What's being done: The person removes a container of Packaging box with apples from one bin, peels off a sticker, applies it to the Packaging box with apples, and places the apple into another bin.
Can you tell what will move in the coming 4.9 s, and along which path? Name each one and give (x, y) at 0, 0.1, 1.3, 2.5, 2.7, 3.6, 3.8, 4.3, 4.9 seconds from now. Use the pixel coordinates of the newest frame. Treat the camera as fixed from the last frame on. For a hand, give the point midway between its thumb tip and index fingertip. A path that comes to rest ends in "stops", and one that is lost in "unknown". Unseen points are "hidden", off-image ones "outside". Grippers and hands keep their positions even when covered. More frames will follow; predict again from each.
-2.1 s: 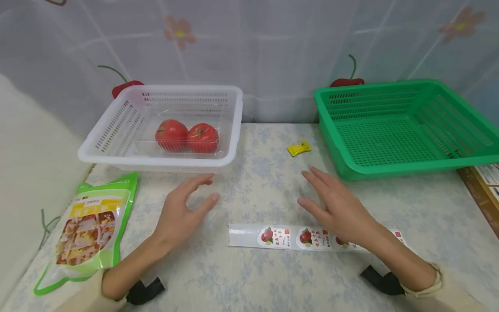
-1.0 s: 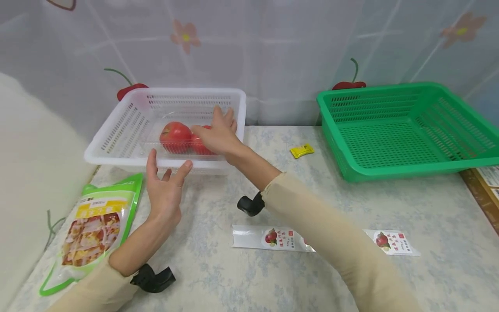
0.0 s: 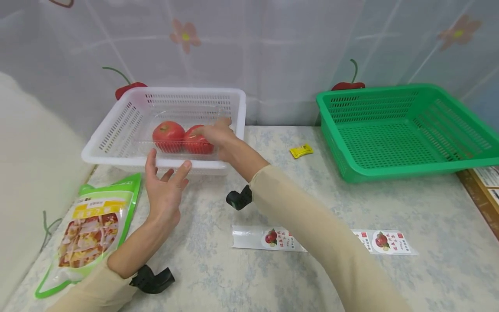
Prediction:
clear plastic box with two apples: (184, 134) (182, 134) (176, 129) (200, 115) (222, 124) (294, 155) (294, 165) (297, 174) (292, 179)
right hand: (213, 126) (209, 130) (196, 129) (241, 122) (267, 134) (347, 163) (344, 173) (347, 180) (335, 184)

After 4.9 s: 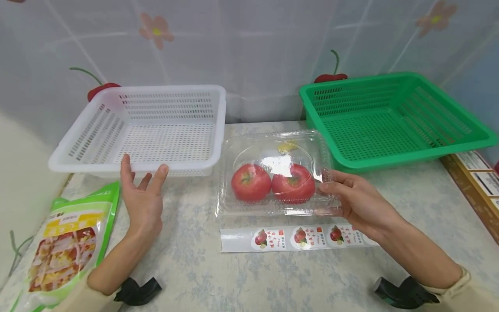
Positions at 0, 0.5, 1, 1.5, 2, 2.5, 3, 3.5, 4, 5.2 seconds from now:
left hand: (147, 159) (148, 159) (148, 159) (148, 159) (148, 159) (149, 160) (175, 176) (234, 224) (243, 234) (243, 237)
right hand: (320, 179) (315, 185) (320, 177) (325, 175) (330, 174) (340, 176) (347, 206) (278, 242) (262, 237) (269, 241)

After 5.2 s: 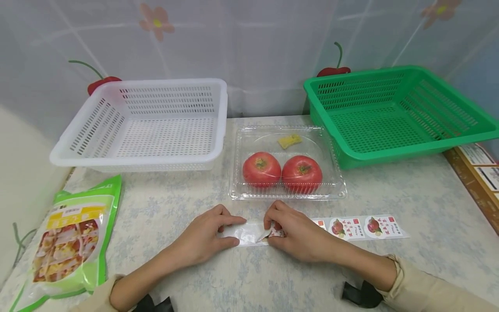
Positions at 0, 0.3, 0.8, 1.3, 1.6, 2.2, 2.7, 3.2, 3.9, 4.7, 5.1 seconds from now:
fruit label sticker: (269, 233) (271, 232) (272, 234) (284, 235) (293, 235) (304, 221) (298, 171) (286, 158) (283, 160) stops
left hand: (244, 232) (245, 231) (245, 232) (245, 231) (244, 232) (244, 229) (230, 195) (237, 178) (242, 175) stops
right hand: (270, 235) (267, 232) (275, 236) (288, 236) (299, 235) (305, 218) (304, 170) (292, 156) (289, 157) (283, 157) (278, 156)

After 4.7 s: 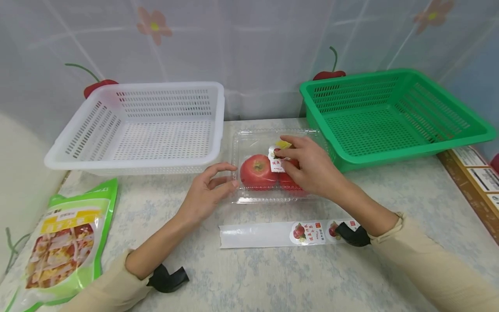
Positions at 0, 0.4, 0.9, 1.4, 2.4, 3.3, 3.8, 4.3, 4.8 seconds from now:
right hand: (281, 159) (275, 158) (274, 159) (284, 158) (288, 164) (275, 166) (281, 182) (294, 176) (286, 157)

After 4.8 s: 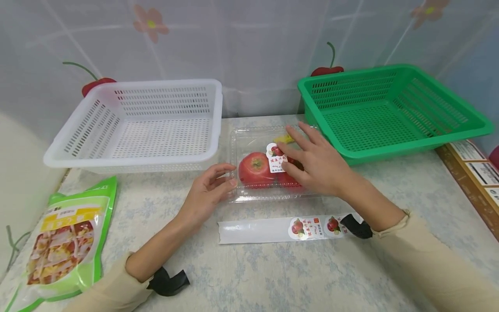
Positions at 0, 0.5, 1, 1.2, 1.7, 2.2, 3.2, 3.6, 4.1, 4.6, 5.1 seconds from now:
clear plastic box with two apples: (280, 165) (280, 165) (280, 165) (280, 165) (280, 165) (280, 165) (280, 165) (280, 167) (277, 175) (278, 185) (284, 182)
fruit label sticker: (277, 158) (277, 158) (277, 158) (278, 159) (275, 159) (275, 159) (275, 159) (275, 159) (272, 166) (274, 176) (274, 173)
left hand: (238, 176) (238, 176) (238, 176) (238, 176) (235, 177) (235, 171) (238, 171) (239, 172) (234, 178) (232, 189) (228, 189)
right hand: (284, 154) (288, 159) (286, 173) (286, 180) (340, 152) (440, 134) (430, 128) stops

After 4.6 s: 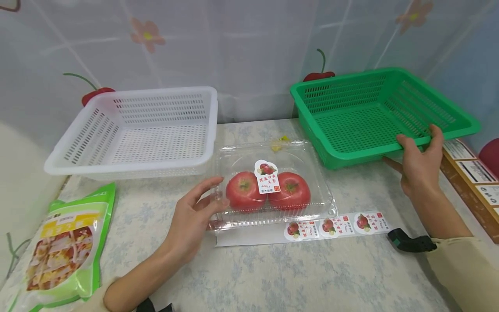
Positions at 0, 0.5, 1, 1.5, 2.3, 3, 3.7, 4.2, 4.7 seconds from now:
clear plastic box with two apples: (271, 185) (275, 182) (283, 163) (319, 95) (356, 104) (366, 113) (369, 114) (372, 117) (374, 117)
fruit label sticker: (267, 177) (267, 174) (272, 153) (306, 83) (361, 95) (371, 104) (369, 107) (374, 110) (375, 110)
left hand: (227, 191) (223, 190) (223, 173) (266, 103) (340, 95) (357, 102) (360, 111) (358, 112) (338, 118)

